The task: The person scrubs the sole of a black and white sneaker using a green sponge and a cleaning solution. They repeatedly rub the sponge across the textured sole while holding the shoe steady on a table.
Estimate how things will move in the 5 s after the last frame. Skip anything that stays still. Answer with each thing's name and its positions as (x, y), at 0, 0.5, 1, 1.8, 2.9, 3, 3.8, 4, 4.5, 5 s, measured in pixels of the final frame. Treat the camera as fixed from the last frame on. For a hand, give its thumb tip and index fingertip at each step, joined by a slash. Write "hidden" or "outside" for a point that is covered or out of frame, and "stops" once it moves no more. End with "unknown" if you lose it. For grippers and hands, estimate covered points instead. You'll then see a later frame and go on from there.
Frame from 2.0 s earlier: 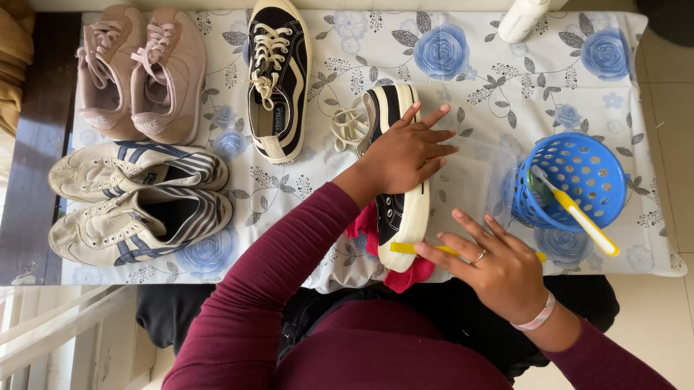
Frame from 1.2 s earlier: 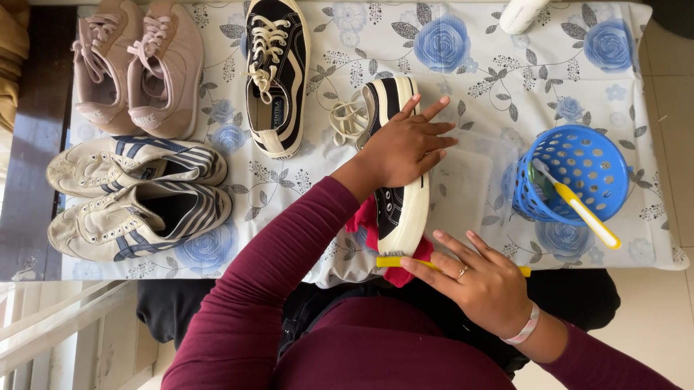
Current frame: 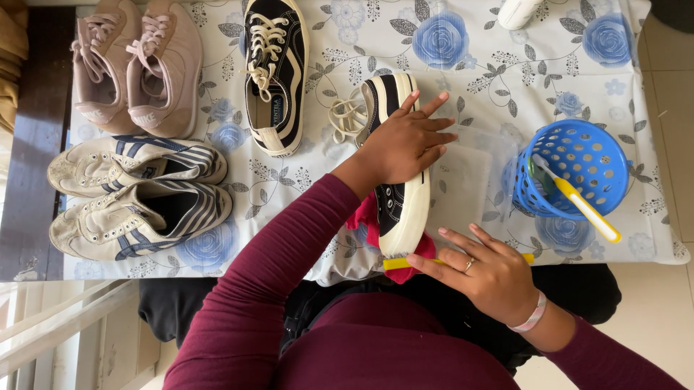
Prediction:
all-yellow toothbrush: (453, 261) (447, 253) (471, 247) (485, 214) (492, 233) stops
pinkish-red cloth: (412, 253) (412, 253) (412, 253) (412, 253) (411, 274) (410, 273) (382, 222) (390, 210) (382, 224) (399, 220)
left hand: (444, 147)/(456, 139) (445, 146)/(455, 138) (444, 147)/(458, 138) (441, 148)/(447, 135) (452, 172)/(454, 149) (453, 172)/(455, 148) (422, 166)/(452, 142) (423, 164)/(449, 142) (428, 158)/(456, 139) (436, 169)/(455, 137)
right hand: (441, 251)/(411, 256) (426, 255)/(406, 248) (467, 229)/(431, 237) (519, 220)/(488, 187) (432, 301)/(431, 312) (432, 294)/(426, 306) (399, 218)/(388, 202) (371, 249)/(373, 227) (387, 218)/(397, 186) (377, 263)/(373, 251)

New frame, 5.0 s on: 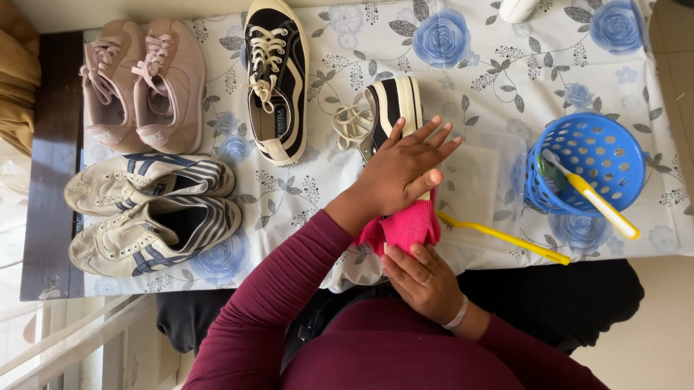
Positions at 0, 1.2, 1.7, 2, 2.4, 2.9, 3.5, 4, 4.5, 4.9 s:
black and white sneaker: (399, 173) (396, 175) (390, 173) (381, 172) (374, 174) (369, 176) (373, 176) (369, 177) stops
all-yellow toothbrush: (504, 237) (504, 237) (504, 237) (504, 237) (504, 237) (504, 237) (504, 237) (504, 237) (515, 237) (523, 239)
pinkish-red cloth: (406, 230) (405, 238) (417, 233) (419, 234) (418, 202) stops
left hand: (441, 176)/(459, 141) (440, 174)/(452, 141) (427, 172)/(439, 141) (393, 182)/(403, 140) (383, 199)/(354, 145) (355, 196)/(339, 160) (362, 198)/(337, 164) (416, 221)/(389, 175) (486, 240)/(476, 188) (488, 246)/(483, 197)
right hand: (387, 271)/(382, 259) (408, 275)/(386, 276) (414, 274)/(405, 266) (416, 281)/(406, 258) (382, 273)/(395, 217) (372, 279)/(381, 222) (382, 275)/(383, 229) (452, 253)/(449, 217) (500, 246)/(498, 220) (526, 247)/(499, 221)

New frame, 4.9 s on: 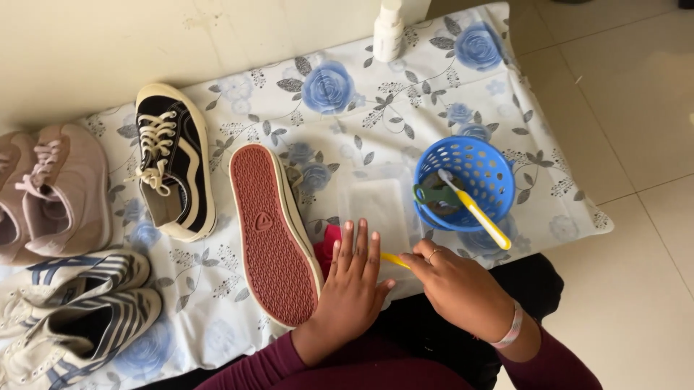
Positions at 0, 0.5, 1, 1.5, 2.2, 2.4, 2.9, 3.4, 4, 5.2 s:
all-yellow toothbrush: (423, 268) (415, 257) (416, 278) (417, 282) (527, 198) (510, 188) (497, 199) (483, 211) stops
green scrub brush: (438, 195) (438, 195) (438, 195) (438, 195) (438, 195) (438, 195) (438, 195) (463, 197) (471, 198) (393, 225)
left hand: (395, 281)/(378, 236) (398, 279)/(368, 233) (399, 280)/(366, 231) (400, 280)/(365, 230) (447, 234)/(418, 175) (449, 223)/(432, 172) (481, 218)/(478, 167) (478, 232)/(465, 160) (470, 198)/(487, 180) (410, 287)/(369, 199)
right hand: (429, 274)/(399, 254) (433, 275)/(410, 251) (430, 290)/(402, 270) (424, 295)/(399, 273) (548, 221)/(530, 187) (548, 208)/(523, 184) (488, 198)/(488, 163) (499, 196)/(483, 196) (506, 199)/(502, 210) (420, 261)/(397, 235)

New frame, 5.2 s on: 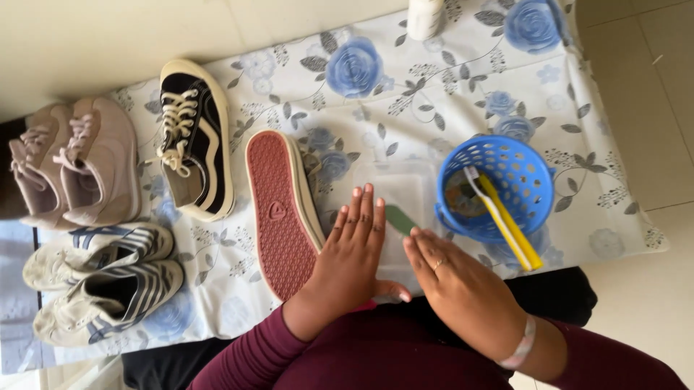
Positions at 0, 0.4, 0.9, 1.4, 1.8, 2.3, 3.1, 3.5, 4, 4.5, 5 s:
green scrub brush: (406, 226) (403, 229) (400, 224) (395, 237) (395, 250) (397, 262) (399, 262) (396, 245) (323, 268) stops
left hand: (414, 298)/(379, 202) (409, 292)/(368, 206) (410, 292)/(371, 205) (410, 293)/(368, 205) (409, 292)/(367, 204) (409, 291)/(367, 204) (414, 281)/(364, 206) (376, 277)/(348, 207) (295, 229)/(294, 200) (305, 221)/(306, 196) (308, 219)/(309, 194)
right hand: (429, 271)/(406, 243) (422, 271)/(398, 243) (417, 269)/(392, 237) (433, 275)/(394, 247) (436, 287)/(394, 257) (443, 289)/(401, 266) (443, 291)/(400, 268) (445, 283)/(405, 250) (358, 306)/(313, 286) (350, 297)/(303, 284) (336, 294)/(300, 284)

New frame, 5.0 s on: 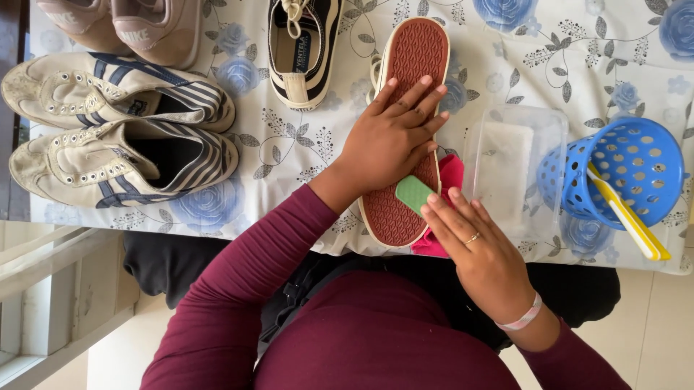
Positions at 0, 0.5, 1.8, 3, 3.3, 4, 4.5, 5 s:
green scrub brush: (419, 197) (423, 198) (436, 211) (436, 201) (423, 216) (431, 219) (417, 225) (413, 218)
left hand: (435, 143)/(447, 115) (435, 148)/(454, 118) (439, 147)/(452, 100) stops
right hand: (454, 231)/(425, 210) (464, 233)/(429, 211) (482, 244)/(445, 224) (482, 229)/(445, 212) (467, 247)/(430, 231) (485, 250)/(439, 230) (465, 252)/(426, 238) (466, 246)/(421, 233)

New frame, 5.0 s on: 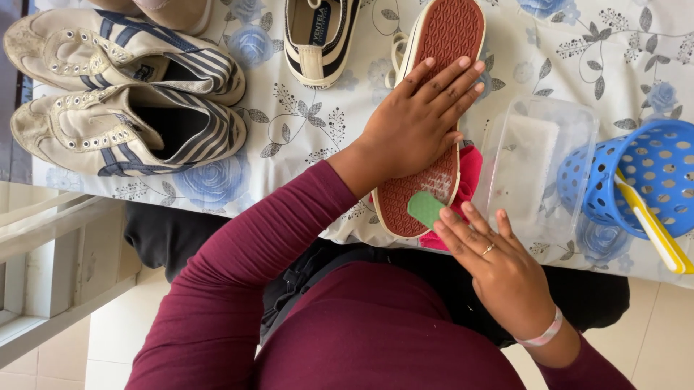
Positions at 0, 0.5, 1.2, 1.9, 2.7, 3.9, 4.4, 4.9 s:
black and white sneaker: (432, 112) (432, 112) (432, 117) (431, 125) (431, 124) (444, 93) (434, 88) (434, 88)
green scrub brush: (428, 210) (428, 208) (423, 229) (450, 236) (431, 234) (512, 176) (550, 173) (543, 168)
left hand: (465, 135)/(484, 83) (466, 135)/(484, 82) (465, 135)/(483, 83) (467, 135)/(486, 83) (469, 126)/(484, 77) (477, 84)/(501, 48) (532, 211)/(537, 122) (524, 231)/(528, 131)
right hand: (482, 244)/(436, 227) (474, 243)/(435, 224) (465, 262)/(431, 244) (498, 270)/(458, 250) (488, 266)/(441, 248) (552, 232)/(532, 187) (562, 224)/(561, 183) (540, 209)/(550, 176)

